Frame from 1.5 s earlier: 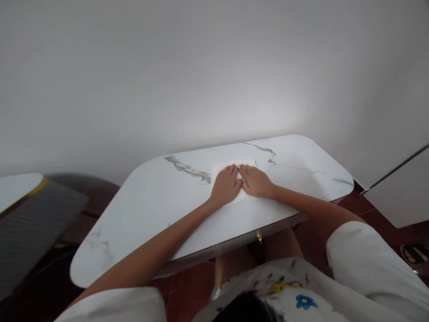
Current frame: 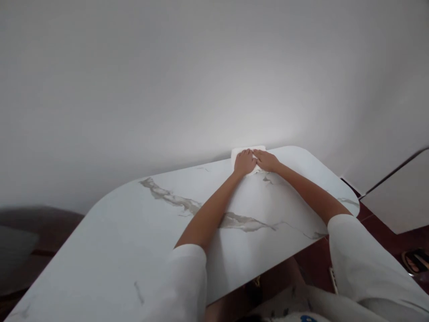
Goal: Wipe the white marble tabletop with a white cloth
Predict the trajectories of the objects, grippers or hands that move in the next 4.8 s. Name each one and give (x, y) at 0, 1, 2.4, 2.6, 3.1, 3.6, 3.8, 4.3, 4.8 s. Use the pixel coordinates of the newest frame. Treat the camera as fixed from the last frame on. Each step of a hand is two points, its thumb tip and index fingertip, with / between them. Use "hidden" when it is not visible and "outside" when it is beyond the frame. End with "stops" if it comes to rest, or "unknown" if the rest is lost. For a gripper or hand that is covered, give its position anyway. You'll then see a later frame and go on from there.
white cloth: (250, 159) (301, 209) (307, 187) (328, 200) (303, 159) (263, 154) (230, 163) (128, 193) (40, 298)
left hand: (253, 158)/(253, 153) (306, 207)/(297, 190) (314, 187)/(312, 176) (335, 197)/(330, 183) (308, 158)/(307, 153) (264, 153)/(265, 150) (231, 162)/(233, 156) (128, 190)/(134, 180) (39, 296)/(53, 266)
right hand: (256, 160)/(252, 151) (310, 208)/(297, 192) (318, 190)/(308, 176) (338, 199)/(326, 184) (312, 160)/(305, 152) (268, 155)/(263, 148) (236, 163)/(231, 156) (130, 191)/(129, 183) (42, 297)/(39, 272)

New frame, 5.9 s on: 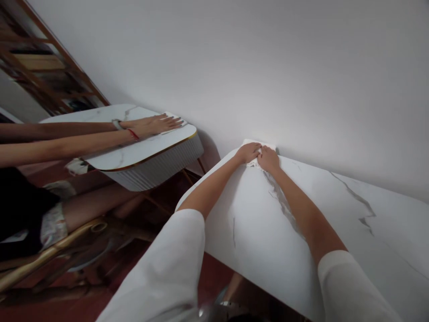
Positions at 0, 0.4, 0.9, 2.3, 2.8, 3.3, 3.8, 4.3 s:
white cloth: (259, 153) (251, 163) (234, 224) (277, 183) (275, 256) (289, 187) (297, 163) (290, 196)
left hand: (258, 153)/(261, 147) (251, 166)/(255, 156) (236, 220)/(243, 203) (279, 183)/(284, 173) (278, 253)/(285, 227) (288, 181)/(294, 174) (295, 161)/(299, 157) (292, 194)/(298, 184)
right hand: (260, 154)/(261, 148) (252, 166)/(256, 157) (240, 228)/(242, 204) (279, 187)/(285, 174) (284, 261)/(286, 229) (294, 188)/(293, 174) (299, 165)/(300, 156) (293, 199)/(298, 185)

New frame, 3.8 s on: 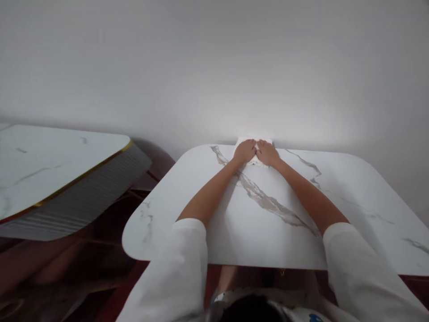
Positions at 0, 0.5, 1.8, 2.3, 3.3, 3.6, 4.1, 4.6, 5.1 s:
white cloth: (255, 148) (253, 181) (265, 155) (285, 157) (319, 211) (302, 174) (308, 156) (314, 205) (358, 237)
left hand: (254, 147)/(256, 143) (254, 178)/(258, 167) (268, 153)/(270, 148) (287, 155)/(289, 148) (321, 208)/(317, 191) (302, 169)/(303, 162) (309, 153)/(309, 149) (319, 205)/(319, 187) (366, 238)/(355, 210)
right hand: (257, 150)/(257, 142) (256, 182)/(258, 168) (269, 156)/(268, 146) (288, 157)/(289, 148) (329, 215)/(319, 194) (310, 176)/(303, 162) (313, 156)/(310, 148) (326, 209)/(320, 188) (370, 239)/(362, 213)

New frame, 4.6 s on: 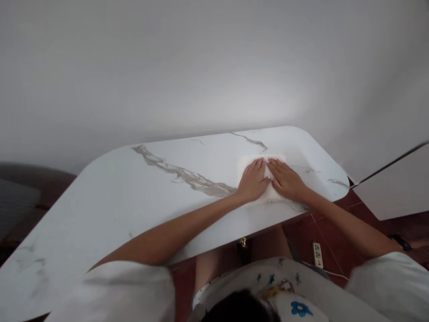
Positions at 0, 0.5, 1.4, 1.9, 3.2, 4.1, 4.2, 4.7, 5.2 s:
white cloth: (263, 178) (299, 193) (273, 135) (307, 176) (218, 141) (51, 246) (50, 272) (123, 202) (144, 152)
left hand: (267, 177)/(265, 161) (303, 191)/(295, 172) (276, 133)/(275, 127) (311, 171)/(309, 159) (218, 139)/(220, 132) (54, 243)/(66, 216) (54, 266)/(64, 233) (121, 196)/(126, 178) (140, 150)/(148, 143)
right hand: (273, 178)/(266, 162) (307, 191)/(298, 173) (276, 135)/(274, 128) (312, 174)/(307, 159) (221, 141)/(220, 132) (54, 247)/(61, 217) (55, 269)/(59, 236) (123, 200)/(125, 179) (139, 150)/(144, 140)

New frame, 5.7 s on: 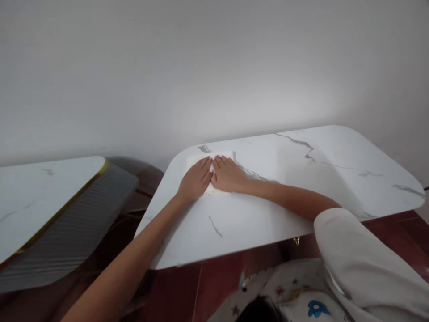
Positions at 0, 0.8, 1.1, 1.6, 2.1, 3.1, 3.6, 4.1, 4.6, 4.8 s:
white cloth: (211, 173) (223, 172) (218, 149) (236, 150) (232, 218) (249, 140) (260, 170) (288, 210) (266, 151) (266, 139)
left hand: (210, 172)/(214, 160) (224, 168)/(223, 157) (219, 146)/(220, 140) (235, 149)/(235, 141) (233, 213)/(231, 194) (250, 139)/(251, 133) (260, 169)/(261, 157) (292, 207)/(285, 183) (267, 144)/(267, 138) (268, 135)/(268, 131)
right hand: (212, 174)/(214, 160) (227, 170)/(223, 158) (222, 148)/(219, 139) (238, 152)/(237, 141) (237, 217)/(232, 194) (254, 140)/(249, 132) (264, 171)/(260, 157) (297, 208)/(285, 188) (272, 146)/(267, 138) (272, 137)/(267, 130)

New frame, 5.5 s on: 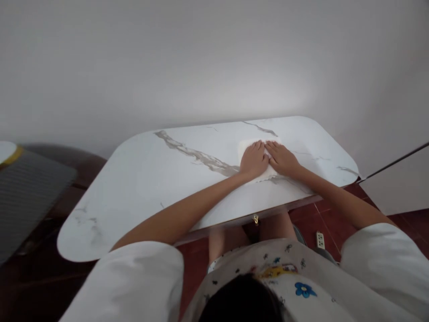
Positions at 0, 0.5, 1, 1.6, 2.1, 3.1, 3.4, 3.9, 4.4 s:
white cloth: (262, 159) (291, 173) (260, 129) (288, 138) (308, 179) (285, 125) (302, 127) (329, 169) (322, 137)
left hand: (265, 154)/(263, 143) (293, 165)/(289, 153) (265, 122)/(266, 121) (294, 133)/(292, 127) (315, 174)/(312, 158) (291, 121)/(289, 116) (307, 123)/(307, 119) (335, 162)/(337, 152) (326, 133)/(326, 132)
right hand: (269, 157)/(264, 144) (296, 168)/(287, 154) (266, 127)/(261, 120) (294, 136)/(290, 128) (316, 175)/(308, 160) (290, 123)/(287, 117) (307, 127)/(305, 120) (336, 165)/(331, 152) (328, 137)/(325, 129)

